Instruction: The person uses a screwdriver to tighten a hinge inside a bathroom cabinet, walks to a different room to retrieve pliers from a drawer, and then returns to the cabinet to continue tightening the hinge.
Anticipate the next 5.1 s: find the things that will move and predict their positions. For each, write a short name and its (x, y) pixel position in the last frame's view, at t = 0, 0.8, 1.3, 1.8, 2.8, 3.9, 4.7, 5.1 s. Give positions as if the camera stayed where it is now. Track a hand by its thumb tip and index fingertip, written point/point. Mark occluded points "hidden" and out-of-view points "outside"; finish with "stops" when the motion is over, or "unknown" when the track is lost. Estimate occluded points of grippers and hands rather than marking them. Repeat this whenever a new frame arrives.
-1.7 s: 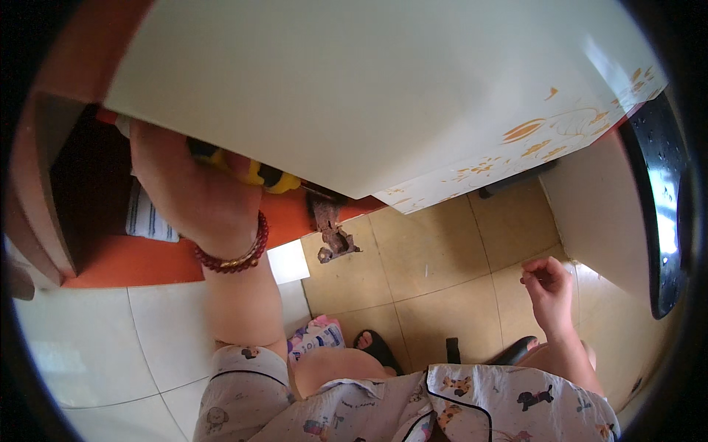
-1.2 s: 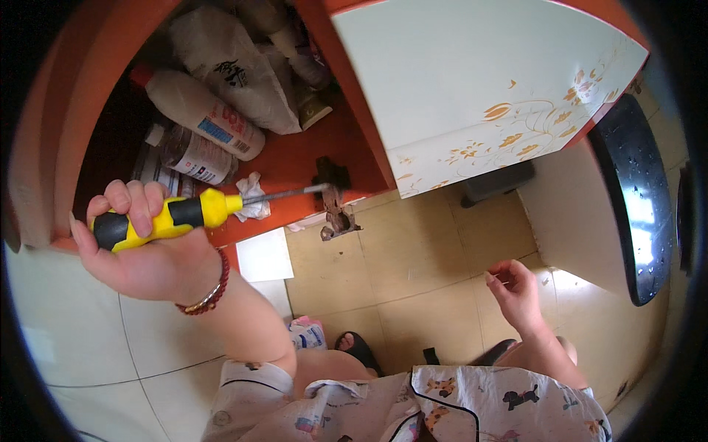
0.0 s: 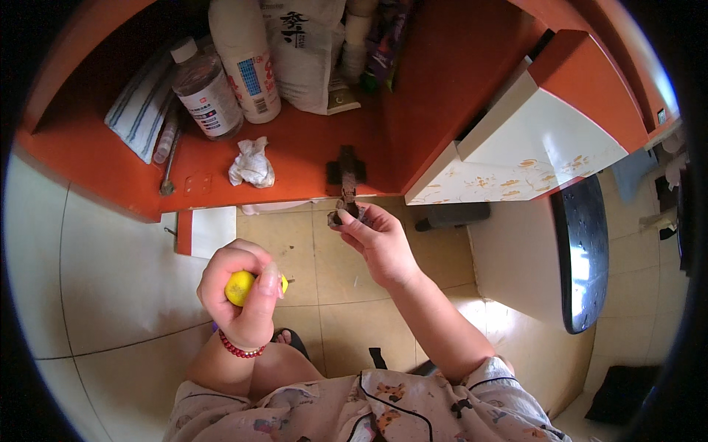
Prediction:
yellow and black screwdriver: (243, 288) (289, 281) (386, 305) (396, 352) (535, 428) (541, 433) hidden hidden
left hand: (268, 271)/(261, 271) (319, 280)/(308, 263) (398, 314)/(388, 297) (389, 363)/(385, 354) (322, 244)/(321, 232) outside/(475, 396) unknown
right hand: (347, 213)/(340, 209) (406, 284)/(415, 260) (421, 294)/(412, 306) (395, 365)/(391, 359) (528, 426)/(522, 428) outside unknown

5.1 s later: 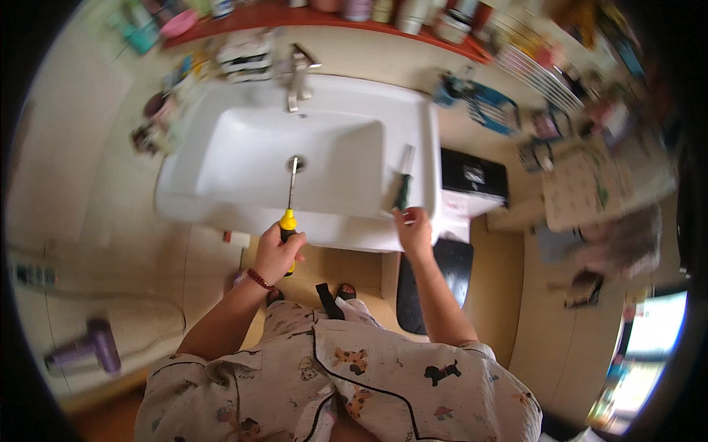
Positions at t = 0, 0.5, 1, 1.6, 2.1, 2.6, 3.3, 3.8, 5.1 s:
yellow and black screwdriver: (288, 227) (238, 383) (201, 432) (107, 403) (68, 353) (47, 273) (41, 216) hidden (49, 174)
dark green screwdriver: (404, 190) (356, 262) (213, 381) (87, 376) (64, 330) (49, 251) (59, 167) (69, 135) hidden
left hand: (304, 235)/(298, 236) (246, 391)/(242, 392) (201, 429)/(208, 431) (106, 402)/(111, 406) (67, 354)/(71, 357) (47, 277)/(49, 277) (41, 215)/(43, 219) (52, 232)/(53, 238) (49, 171)/(49, 175)
right hand: (396, 215)/(407, 214) (352, 279)/(342, 266) (211, 394)/(216, 384) (87, 386)/(85, 379) (58, 329)/(60, 330) (44, 254)/(45, 254) (84, 206)/(84, 206) (65, 138)/(65, 137) (68, 131)/(69, 131)

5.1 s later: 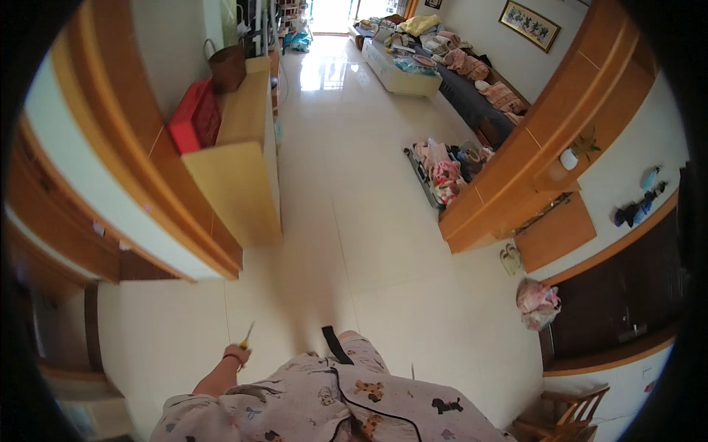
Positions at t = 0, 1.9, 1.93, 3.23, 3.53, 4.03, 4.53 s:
yellow and black screwdriver: (243, 346) (294, 60) (299, 53) (288, 44) stops
dark green screwdriver: hidden (366, 48) (369, 49) (292, 49) stops
wooden drawer: hidden (277, 48) (277, 48) (277, 48) (277, 51) (289, 53) (291, 58)
left hand: (252, 351)/(243, 355) (299, 66)/(295, 68) (300, 60)/(298, 61) (294, 47)/(293, 48) stops
right hand: (409, 377)/(409, 383) (366, 46)/(367, 47) (367, 46)/(368, 47) (278, 52)/(278, 54) (276, 55)/(276, 55) (291, 55)/(291, 57) (291, 58)/(291, 61)

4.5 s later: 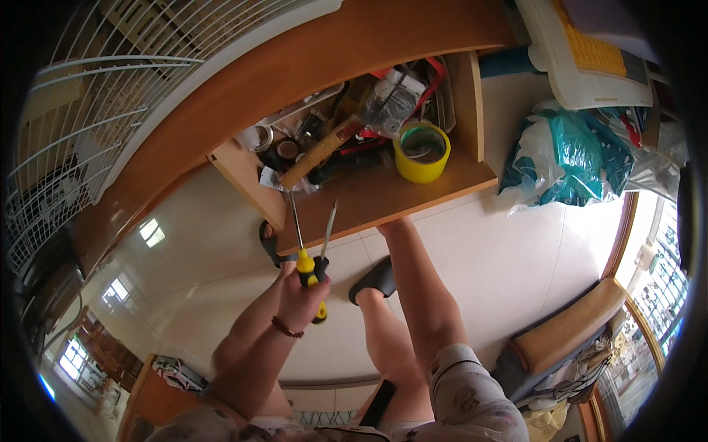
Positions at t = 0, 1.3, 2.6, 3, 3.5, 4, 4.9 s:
yellow and black screwdriver: (306, 269) (312, 150) stops
dark green screwdriver: (320, 269) hidden (316, 260) (329, 251) (390, 227) (382, 230) (363, 237)
wooden drawer: (371, 188) (374, 172) (358, 186) stops
black and orange screwdriver: hidden hidden hidden hidden (288, 158) (276, 169) (299, 197)
small white plastic packet: (248, 138) (248, 138) (248, 138) (248, 138) (248, 138) (280, 124) (319, 157)
left hand: (326, 283)/(325, 274) (339, 178)/(330, 165) (314, 276)/(316, 251) (340, 265)/(335, 251) (294, 159)/(288, 163) (288, 170)/(279, 175) (314, 197)/(306, 198)
right hand: (390, 182)/(380, 178) (365, 209)/(364, 208) (337, 222)/(338, 178) (344, 211)/(334, 204) (417, 168)/(407, 180) (406, 168)/(395, 180) (370, 171)/(365, 178)

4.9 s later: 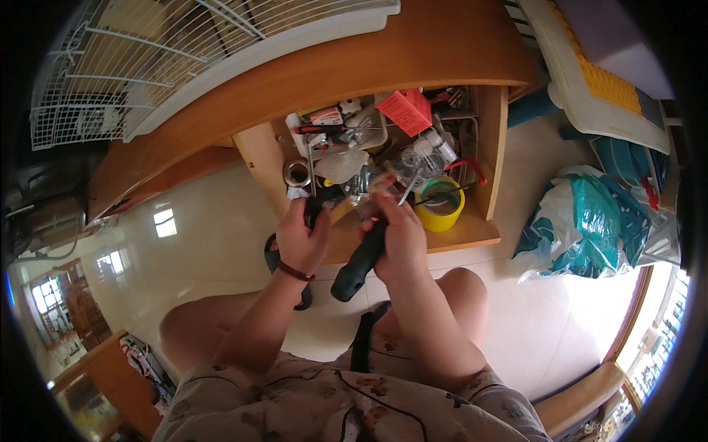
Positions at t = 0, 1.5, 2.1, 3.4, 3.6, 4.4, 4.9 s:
dark green screwdriver: (364, 257) (344, 270) (357, 263) (356, 269) (360, 271) (356, 267) (343, 271)
black and orange screwdriver: (312, 208) (317, 283) (328, 271) (326, 278) (331, 279) (331, 278) (317, 282)
small red hacksaw: (462, 170) (340, 133) (381, 173) (366, 170) (341, 175) (329, 168) (350, 181)
left hand: (326, 212)/(319, 211) (294, 160)/(293, 152) (335, 200)/(336, 179) (384, 225)/(387, 209) (362, 217)/(355, 190) (343, 205)/(342, 198) (364, 218)/(357, 192)
right hand: (386, 191)/(380, 198) (316, 231)/(308, 246) (335, 216)/(325, 230) (334, 215)/(324, 235) (337, 218)/(323, 229) (334, 215)/(326, 241) (319, 221)/(305, 225)

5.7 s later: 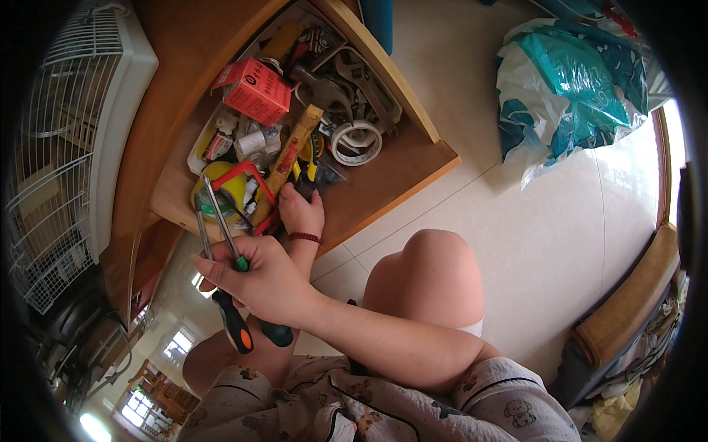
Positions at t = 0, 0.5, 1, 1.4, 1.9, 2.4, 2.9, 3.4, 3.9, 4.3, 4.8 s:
dark green screwdriver: (256, 294) (255, 293) (220, 293) (266, 299) (266, 322) (268, 348) (262, 312) (406, 307) hidden hidden hidden
wooden drawer: (343, 202) (343, 202) (343, 202) (327, 215) (311, 217) (263, 190) (249, 82) (207, 172) (207, 172) hidden hidden
black and orange screwdriver: (230, 317) (229, 316) (238, 340) (268, 347) (273, 358) (278, 370) (264, 355) (391, 326) hidden hidden hidden
yellow-handled pliers: (306, 166) (304, 183) (315, 265) (388, 225) (380, 247) (351, 205) (283, 109) (189, 346) (193, 436) outside (227, 438)
left hand: (312, 192)/(291, 185) (301, 220)/(302, 220) (332, 282)/(335, 272) (362, 242)/(363, 225) (350, 257)/(348, 230) (325, 223)/(321, 201) (263, 133)/(261, 112) (210, 365)/(207, 354) outside outside (228, 434)/(238, 436)
right hand: (200, 263)/(202, 268) (199, 261)/(209, 281) (188, 286)/(216, 316) (230, 297)/(256, 325) (235, 326)/(263, 341) (254, 368)/(272, 359) (241, 320)/(265, 334) (423, 270)/(416, 293) (233, 333)/(260, 374) (127, 385)/(132, 379) (135, 365)/(134, 359)

